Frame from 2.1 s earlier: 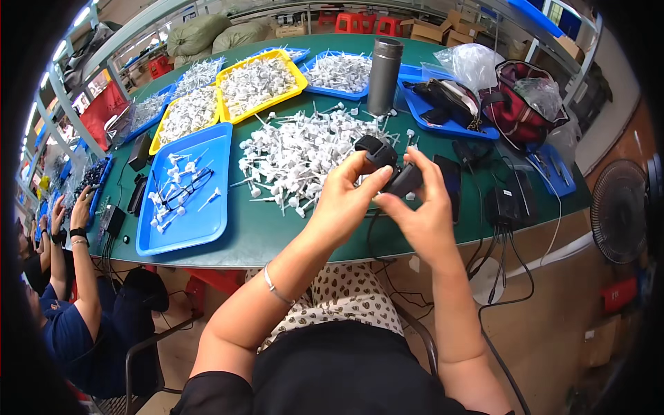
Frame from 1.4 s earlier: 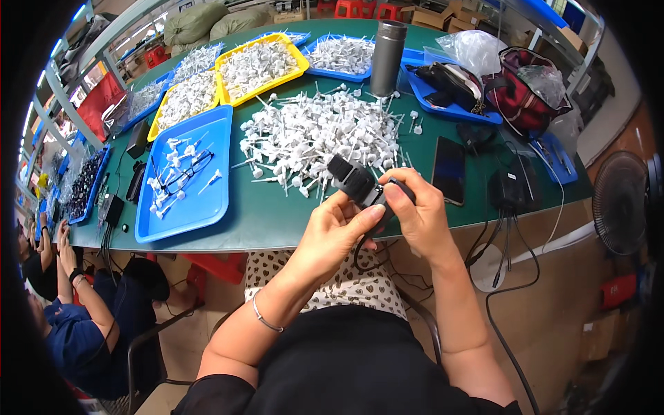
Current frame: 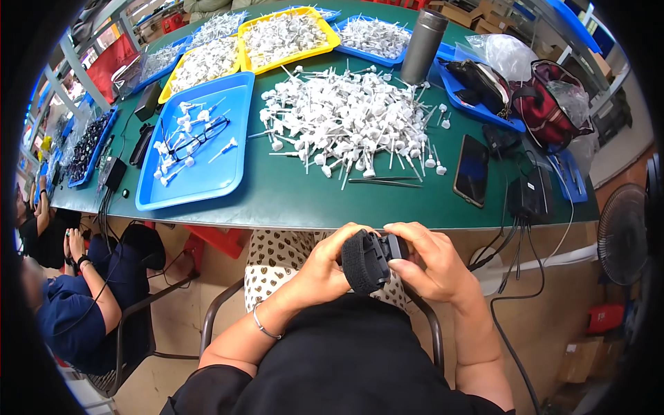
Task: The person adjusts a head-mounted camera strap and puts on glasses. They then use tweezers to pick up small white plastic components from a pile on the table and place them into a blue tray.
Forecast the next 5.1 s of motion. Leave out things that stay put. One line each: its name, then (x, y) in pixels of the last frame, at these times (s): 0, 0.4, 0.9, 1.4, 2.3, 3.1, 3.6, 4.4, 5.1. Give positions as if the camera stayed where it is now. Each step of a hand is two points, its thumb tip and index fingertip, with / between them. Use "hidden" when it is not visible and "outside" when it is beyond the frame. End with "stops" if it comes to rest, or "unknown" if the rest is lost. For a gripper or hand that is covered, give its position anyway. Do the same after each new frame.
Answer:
black wrist camera with strap: (373, 258) (369, 274) (360, 246) (364, 253) (359, 259) (363, 261) (362, 262) (354, 265) (337, 243)
left hand: (375, 270)/(376, 234) (367, 289)/(375, 260) (366, 264)/(373, 265) (370, 268)/(382, 273) (366, 275)/(374, 275) (375, 278)/(373, 277) (376, 280)/(373, 275) (371, 280)/(370, 268) (342, 255)/(358, 239)
right hand: (387, 267)/(390, 226) (386, 295)/(388, 259) (380, 271)/(382, 236) (390, 268)/(384, 239) (383, 279)/(372, 248) (383, 268)/(384, 250) (380, 271)/(385, 249) (478, 160)/(460, 151) (429, 172)/(433, 151)

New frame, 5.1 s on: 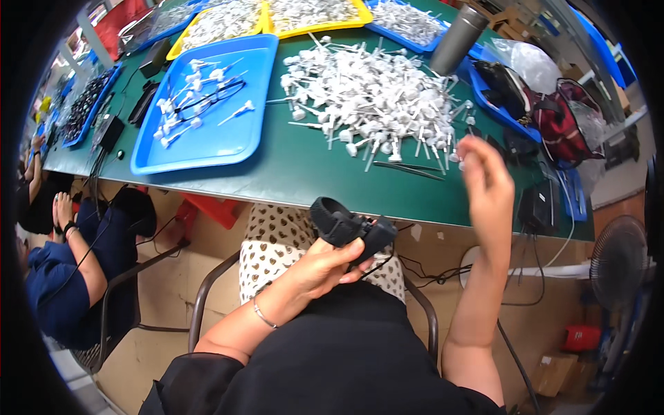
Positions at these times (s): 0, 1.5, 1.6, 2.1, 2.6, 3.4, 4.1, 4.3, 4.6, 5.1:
black wrist camera with strap: (355, 227) (406, 253) (395, 252) (388, 278) (389, 219) (326, 318) (341, 366) (335, 366) (327, 343) (321, 266)
left hand: (362, 242)/(376, 225) (391, 271)/(426, 237) (392, 250)/(423, 217) (395, 263)/(402, 161) (455, 165)/(356, 57) (453, 357)/(457, 344) outside outside (448, 408)/(456, 394) (340, 142)/(358, 148)
right hand: (458, 166)/(463, 146) (404, 266)/(417, 223) (398, 269)/(414, 224) (445, 233)/(386, 227) (421, 213)/(379, 199) (386, 306)/(357, 300) (365, 346)/(355, 350) (353, 356)/(339, 353) (343, 317)/(327, 324) (517, 135)/(535, 137)

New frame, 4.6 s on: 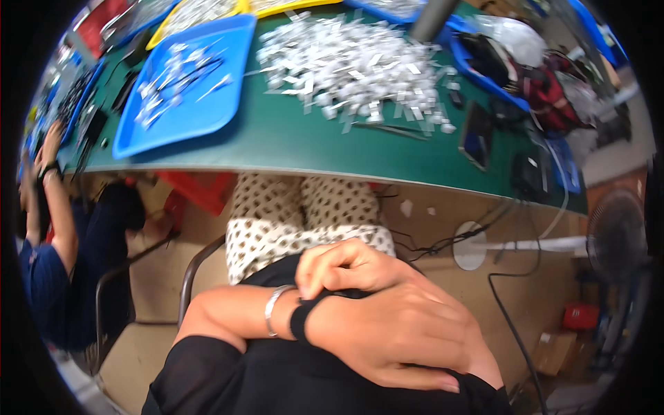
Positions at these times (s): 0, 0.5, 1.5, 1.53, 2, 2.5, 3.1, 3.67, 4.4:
black wrist camera with strap: (308, 314) (294, 226) (286, 263) (286, 264) (373, 188) (465, 132) (382, 220) (303, 283) (280, 279)
black wrist camera with strap: (508, 117) (500, 111) (405, 189) (404, 189) (478, 224) (488, 233) (468, 221) (424, 243) (406, 240)
left hand: (450, 384)/(457, 368) (308, 95)/(329, 102) (393, 190)/(381, 185) (388, 187)/(378, 187) (478, 109)/(468, 111) (499, 133)/(500, 113) (497, 195)/(484, 193) (417, 217)/(418, 215) (408, 239)/(409, 223)
right hand: (325, 286)/(311, 296) (502, 101)/(521, 104) (383, 225)/(398, 179) (378, 226)/(395, 181) (448, 245)/(478, 213) (468, 247)/(499, 221) (446, 249)/(474, 224) (429, 287)/(448, 238) (420, 236)/(412, 222)

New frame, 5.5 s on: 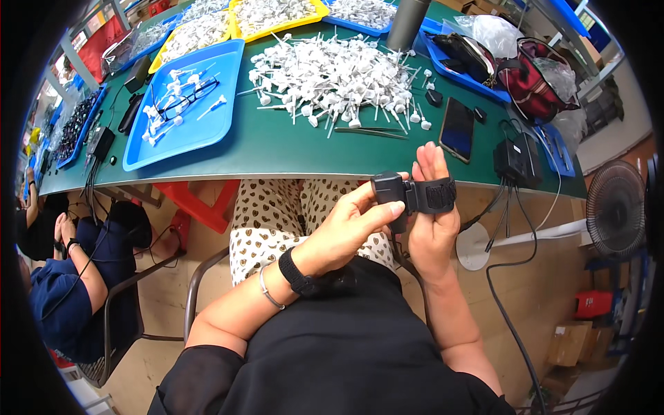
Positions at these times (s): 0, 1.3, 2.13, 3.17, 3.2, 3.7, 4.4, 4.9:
black wrist camera with strap: (306, 278) (295, 272) (320, 300) (334, 278) (334, 277) (335, 259) (307, 278) (306, 278)
black wrist camera with strap: (411, 195) (433, 187) (453, 231) (434, 138) (431, 135) (420, 114) (431, 197) (438, 265)
left hand: (400, 203)/(406, 179) (425, 213)/(420, 194) (444, 254)/(441, 202) (433, 163)/(432, 172) (433, 161)/(432, 171) (427, 135)/(423, 154) (425, 228)/(429, 187) (418, 265)/(439, 240)
right hand: (420, 189)/(432, 150) (418, 178)/(439, 122) (487, 206)/(542, 157) (443, 65)/(538, 63) (442, 61)/(533, 58) (419, 13)/(465, 3) (554, 74)/(508, 44) (575, 289)/(567, 309)

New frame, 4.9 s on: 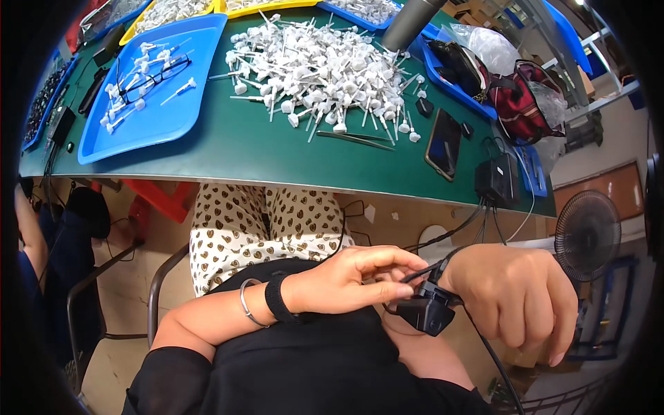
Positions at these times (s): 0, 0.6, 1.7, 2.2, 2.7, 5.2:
black wrist camera with strap: (280, 301) (293, 289) (296, 298) (310, 298) (307, 297) hidden
black wrist camera with strap: (428, 302) (419, 318) (408, 256) (408, 255) (420, 271) hidden
left hand: (401, 293)/(423, 267) (412, 267)/(430, 266) (376, 221)/(410, 238) (399, 264)/(411, 241) (405, 288)/(418, 251) unknown
right hand: (558, 339)/(551, 358) (564, 322)/(550, 357) (473, 145)/(430, 144) (468, 130)/(439, 132) (536, 234)/(482, 195) unknown

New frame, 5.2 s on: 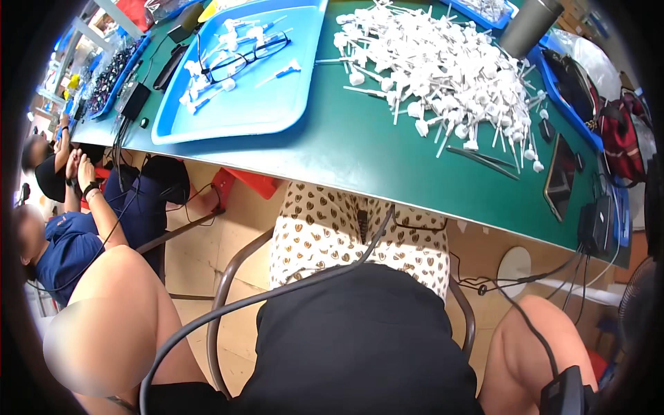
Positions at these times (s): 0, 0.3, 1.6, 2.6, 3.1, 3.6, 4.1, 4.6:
black wrist camera with strap: hidden (136, 202) (251, 331) (301, 381) outside (354, 408) (314, 215) (316, 209)
black wrist camera with strap: hidden (545, 321) (529, 359) (553, 377) (543, 363) (534, 350) (525, 274) (504, 281)
dark-framed glasses: (244, 58) (244, 58) (388, 275) (492, 378) hidden hidden hidden hidden
metal tweezers: (482, 161) (482, 161) (482, 161) (482, 161) (482, 161) (482, 161) (475, 156) (540, 168)

